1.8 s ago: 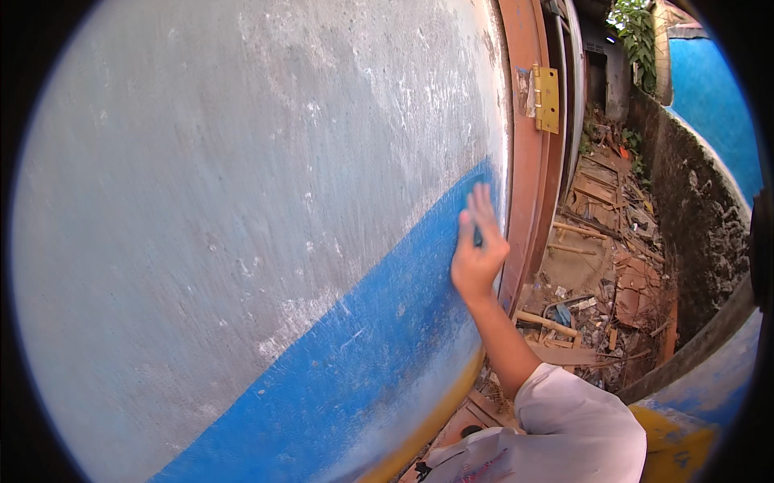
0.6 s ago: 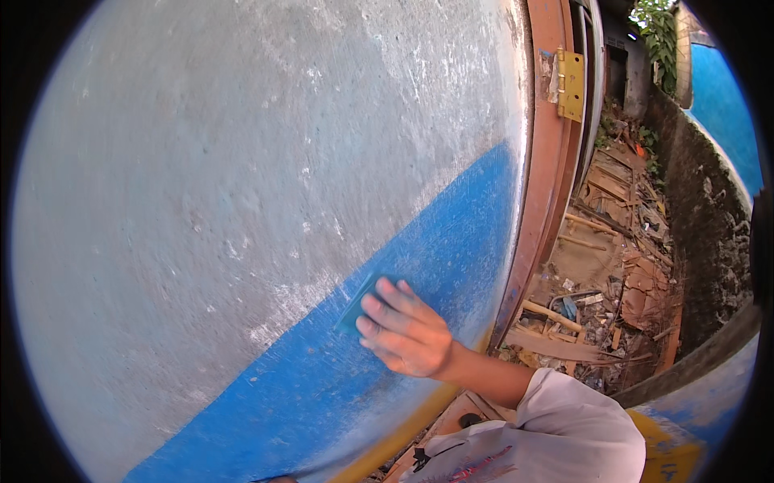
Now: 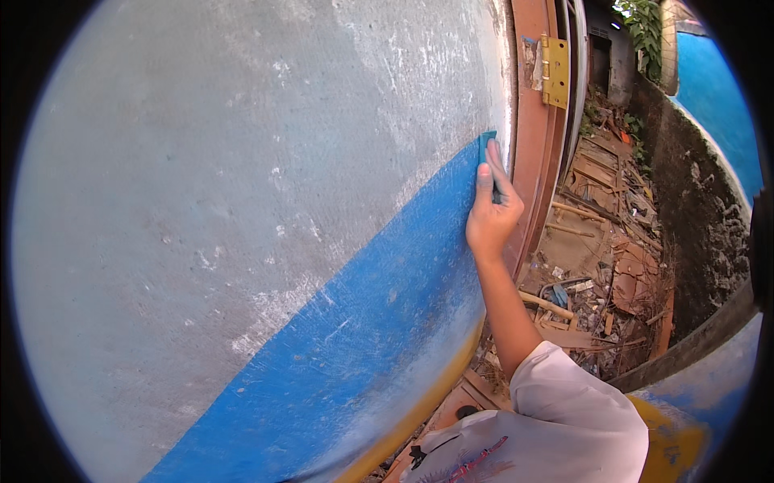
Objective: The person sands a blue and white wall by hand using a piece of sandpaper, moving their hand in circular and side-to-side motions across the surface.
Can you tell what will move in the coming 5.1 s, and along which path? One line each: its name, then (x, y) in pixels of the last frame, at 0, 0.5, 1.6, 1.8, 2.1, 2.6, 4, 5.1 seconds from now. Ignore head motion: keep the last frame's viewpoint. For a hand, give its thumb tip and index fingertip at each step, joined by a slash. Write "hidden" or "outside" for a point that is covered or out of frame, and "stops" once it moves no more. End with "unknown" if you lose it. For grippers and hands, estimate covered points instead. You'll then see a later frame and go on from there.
folded teal sandpaper: (489, 155) (455, 197) (440, 275) (466, 244) (486, 221) (439, 271) (489, 224) (480, 181)
right hand: (467, 185)/(466, 171) (442, 231)/(437, 219) (435, 292)/(432, 277) (451, 267)/(457, 248) (464, 244)/(471, 228) (420, 319)/(438, 269) (462, 258)/(487, 224) (454, 238)/(475, 187)

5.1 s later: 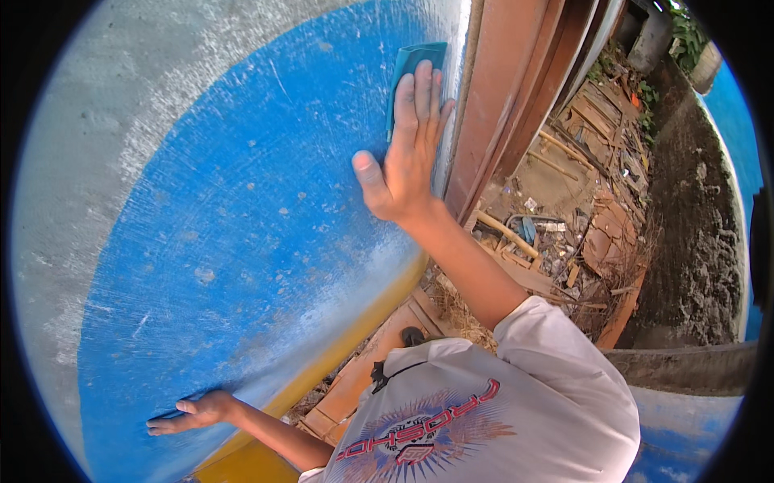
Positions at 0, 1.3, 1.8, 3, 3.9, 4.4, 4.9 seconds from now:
folded teal sandpaper: (415, 82) (411, 104) (430, 66) (395, 153) (398, 137) (398, 171) (371, 176)
right hand: (360, 162)/(408, 89) (384, 123)/(402, 92) (374, 118)/(420, 63) (338, 224)/(378, 149) (338, 205)/(380, 130) (347, 229)/(381, 165) (319, 235)/(355, 163)

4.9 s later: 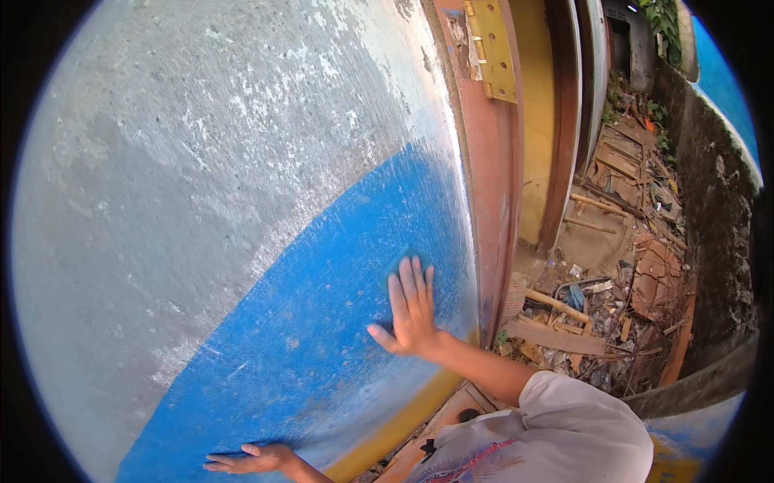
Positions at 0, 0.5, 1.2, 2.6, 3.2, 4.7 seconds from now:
folded teal sandpaper: (405, 277) (395, 295) (394, 176) (436, 228) (406, 234) (372, 183)
right hand: (369, 323)/(392, 268) (366, 344)/(384, 294) (346, 258)/(384, 181) (398, 259)/(435, 214) (381, 290)/(407, 235) (343, 258)/(360, 181)

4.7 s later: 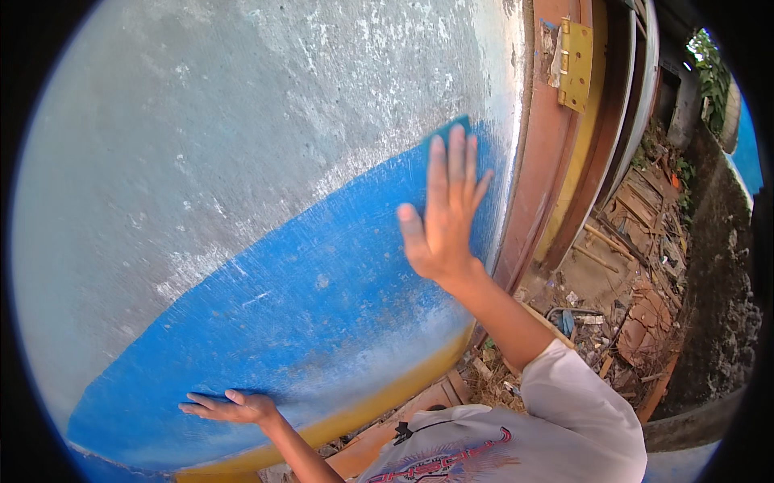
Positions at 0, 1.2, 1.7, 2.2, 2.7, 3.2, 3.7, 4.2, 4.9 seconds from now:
folded teal sandpaper: (449, 142) (420, 290) (423, 289) (443, 269) (459, 226) (419, 220) (362, 213) (268, 306) (238, 313)
left hand: (227, 391)/(186, 394) (231, 392)/(191, 390) (231, 388)/(190, 388) (230, 393)/(188, 394) (230, 394)/(191, 393) (193, 411)/(162, 428) (207, 408)/(165, 420) (212, 410)/(168, 421) (221, 403)/(169, 414)
right hand: (401, 205)/(436, 138) (386, 313)/(417, 273) (396, 308)/(422, 270) (418, 285)/(454, 245) (417, 240)/(470, 208) unknown

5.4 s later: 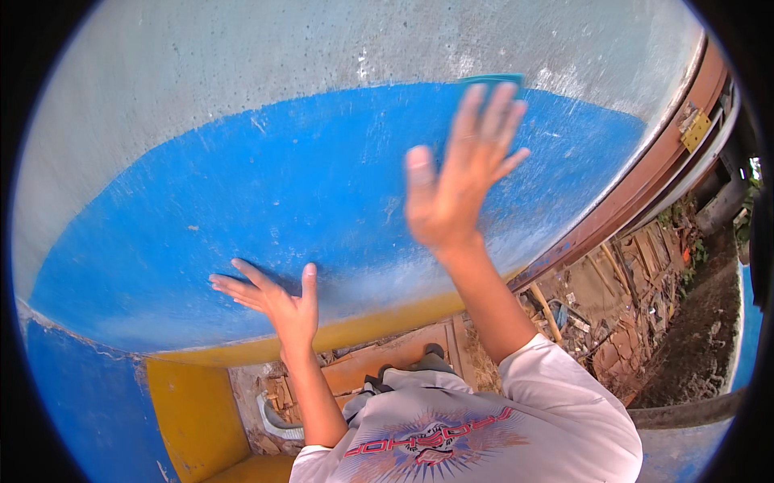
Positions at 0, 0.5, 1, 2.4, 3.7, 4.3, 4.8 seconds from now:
folded teal sandpaper: (490, 97) (390, 167) (411, 241) (447, 227) (525, 219) (543, 156) (532, 167)
right hand: (423, 149)/(488, 91) (381, 230)/(362, 178) (408, 269)/(381, 246) (425, 253)/(427, 226) (497, 229)/(533, 205) (503, 192)/(545, 152) (503, 195)/(520, 158)

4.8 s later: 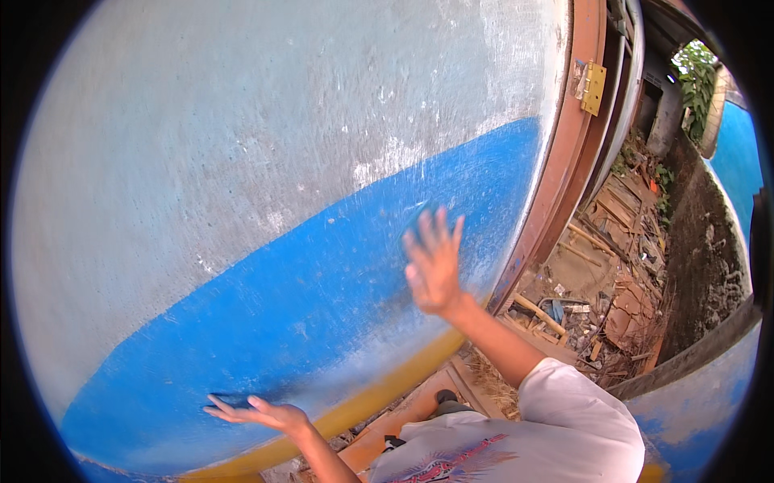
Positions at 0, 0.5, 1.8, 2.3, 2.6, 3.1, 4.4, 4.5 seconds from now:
folded teal sandpaper: (423, 229) (385, 253) (454, 229) (462, 174) (480, 190) (474, 186) (406, 270) (406, 270)
left hand: (249, 395)/(207, 398) (434, 325)/(407, 277) (476, 228)/(446, 207) (498, 188)/(468, 155) (511, 203)/(493, 169) (507, 199)/(480, 168) (447, 264)/(417, 250) unknown
right hand: (407, 267)/(407, 228) (390, 274)/(377, 257) (486, 215)/(492, 185) (480, 220)/(484, 192) (481, 217)/(484, 192) (489, 216)/(498, 185) (493, 215)/(502, 184) unknown

